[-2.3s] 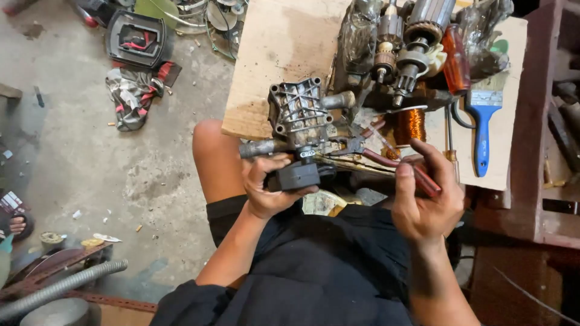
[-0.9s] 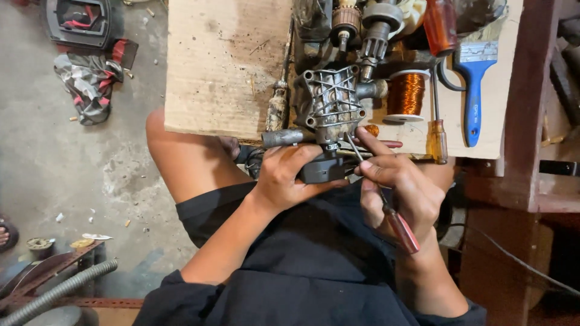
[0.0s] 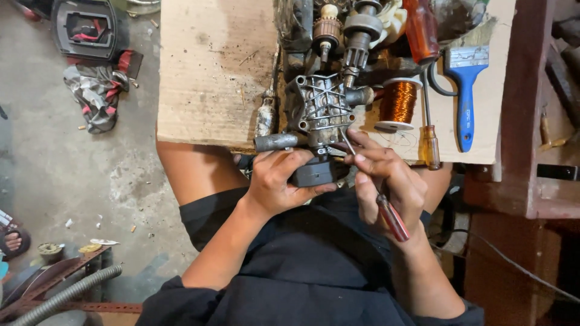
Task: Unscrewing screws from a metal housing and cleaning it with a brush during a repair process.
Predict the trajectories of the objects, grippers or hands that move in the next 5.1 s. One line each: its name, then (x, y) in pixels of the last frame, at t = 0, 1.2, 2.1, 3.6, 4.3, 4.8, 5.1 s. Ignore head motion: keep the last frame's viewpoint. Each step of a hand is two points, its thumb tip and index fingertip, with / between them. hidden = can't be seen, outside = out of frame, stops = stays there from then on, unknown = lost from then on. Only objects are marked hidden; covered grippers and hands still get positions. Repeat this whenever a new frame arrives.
ribbed metal pump housing with black switch box: (320, 120) (321, 121) (319, 120) (242, 143) (204, 139) (251, 128) (237, 128)
small red-handled screwdriver: (377, 192) (388, 195) (390, 189) (346, 122) (336, 121) stops
large screwdriver with worn black-and-white handle: (268, 100) (268, 100) (268, 100) hidden (275, 133) (385, 179) (348, 169)
left hand: (335, 186)/(313, 162) (337, 185)/(311, 164) (335, 186)/(309, 163) (263, 221)/(248, 188) (239, 213)/(222, 180) (294, 186)/(262, 165) (280, 179)/(249, 166)
right hand: (361, 171)/(355, 161) (366, 174)/(360, 170) (366, 168)/(360, 164) (361, 129)/(364, 104) (287, 134)/(261, 115) (359, 179)/(407, 179) (323, 161)/(340, 148)

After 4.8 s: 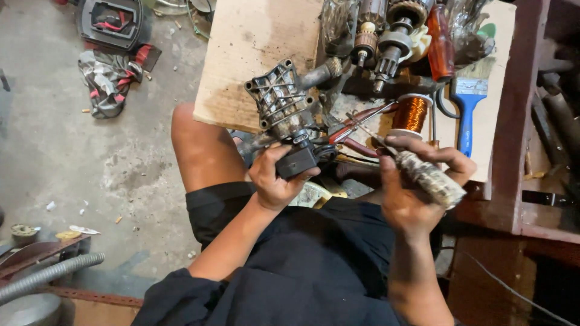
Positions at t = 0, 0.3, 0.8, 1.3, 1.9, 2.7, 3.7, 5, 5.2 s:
ribbed metal pump housing with black switch box: (285, 114) (274, 111) (280, 114) (275, 113) (274, 111) (278, 105) stops
large screwdriver with worn black-and-white handle: (408, 163) (369, 158) (375, 147) (339, 168) (361, 178) (348, 165) (343, 172) (332, 164) (347, 161)
left hand: (316, 171)/(289, 149) (307, 162)/(278, 148) (310, 160)/(284, 144) (304, 173)/(282, 144) (297, 136)/(243, 71) (293, 126)/(252, 69) stops
right hand: (386, 160)/(431, 160) (350, 148)/(366, 137) (357, 144)/(354, 127) (321, 149)/(316, 140) (334, 155)/(333, 148) (309, 140)/(328, 151) (307, 144)/(325, 157) (304, 135)/(318, 149) (312, 139)/(333, 151)

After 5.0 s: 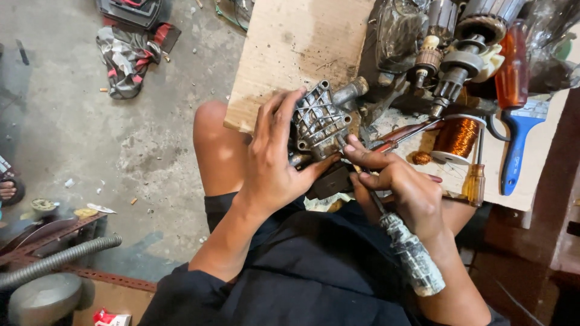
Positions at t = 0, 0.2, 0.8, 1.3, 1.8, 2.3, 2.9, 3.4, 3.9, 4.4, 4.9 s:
large screwdriver with worn black-and-white handle: (391, 222) (406, 219) (412, 211) (417, 220) (380, 236) (379, 239) (379, 251) (372, 250) (371, 254) (413, 217) (408, 221)
left hand: (339, 151)/(299, 90) (337, 152)/(299, 92) (337, 153)/(300, 93) (337, 153)/(298, 91) (332, 159)/(290, 97) (331, 160)/(291, 98) (331, 164)/(291, 98) (329, 162)/(290, 99) (328, 161)/(290, 99) stops
right hand: (354, 176)/(370, 194) (362, 180)/(385, 197) (361, 174)/(382, 186) (367, 184)/(384, 190) (338, 187)/(355, 204) (338, 187)/(357, 205) (343, 199)/(361, 219) (339, 196)/(353, 216) (337, 202)/(350, 223) (357, 183)/(380, 194) (355, 185)/(379, 197)

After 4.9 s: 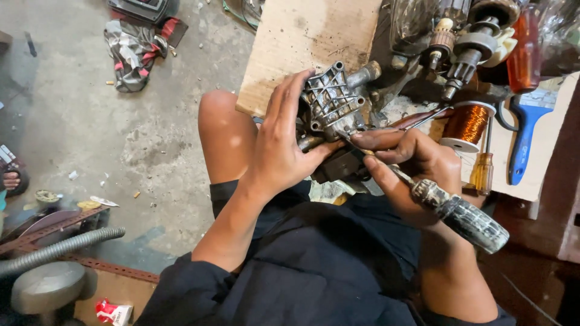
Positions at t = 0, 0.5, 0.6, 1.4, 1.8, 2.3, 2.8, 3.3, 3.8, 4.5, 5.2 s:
large screwdriver with worn black-and-white handle: (423, 191) (414, 191) (417, 192) (415, 192) (406, 198) (364, 218) (405, 212) (405, 210) (413, 209) (399, 217) (394, 219)
left hand: (339, 136)/(307, 73) (342, 136)/(308, 73) (343, 137)/(309, 73) (343, 137)/(307, 74) (343, 135)/(308, 75) (342, 136)/(308, 74) (338, 142)/(307, 71) (345, 142)/(308, 71) (342, 142)/(308, 71) (347, 145)/(306, 72) (348, 145)/(306, 71)
right hand: (370, 158)/(394, 169) (363, 155)/(384, 165) (367, 159)/(389, 169) (364, 159)/(390, 171) (361, 155)/(387, 172) (344, 170)/(356, 180) (350, 172)/(365, 177) (356, 168)/(370, 175) (362, 167)/(380, 174) (354, 171)/(366, 179) (353, 172)/(365, 183)

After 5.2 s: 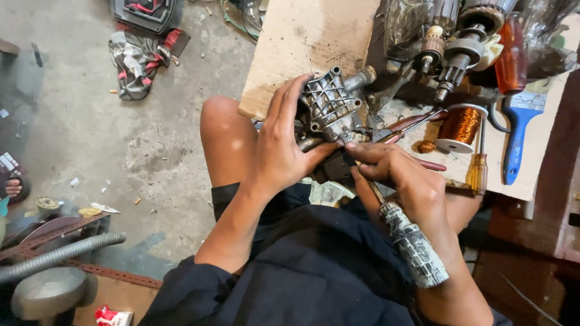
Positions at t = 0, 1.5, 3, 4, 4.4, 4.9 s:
large screwdriver with worn black-and-white handle: (391, 213) (381, 209) (412, 205) (416, 195) (421, 203) (409, 205)
right hand: (351, 168)/(363, 179) (344, 162)/(357, 174) (365, 163)/(371, 155) (368, 159)/(362, 138) (365, 154)/(369, 143) (357, 151)/(359, 146)

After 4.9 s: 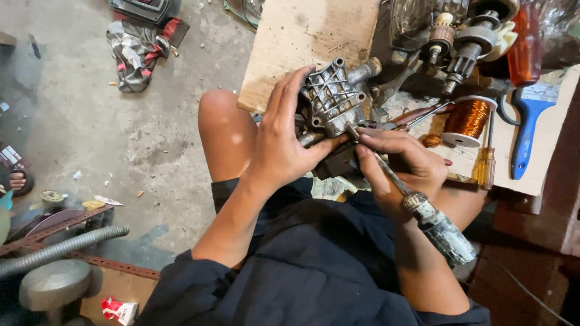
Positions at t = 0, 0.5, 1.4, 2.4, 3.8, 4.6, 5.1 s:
large screwdriver with worn black-and-white handle: (415, 202) (414, 202) (445, 177) (458, 133) (453, 99) (464, 114) (451, 111)
right hand: (361, 146)/(364, 141) (359, 148)/(362, 150) (371, 138)/(379, 134) (384, 124)/(381, 125) (372, 123)/(370, 118) (382, 119)/(380, 119) (372, 127)/(370, 122)

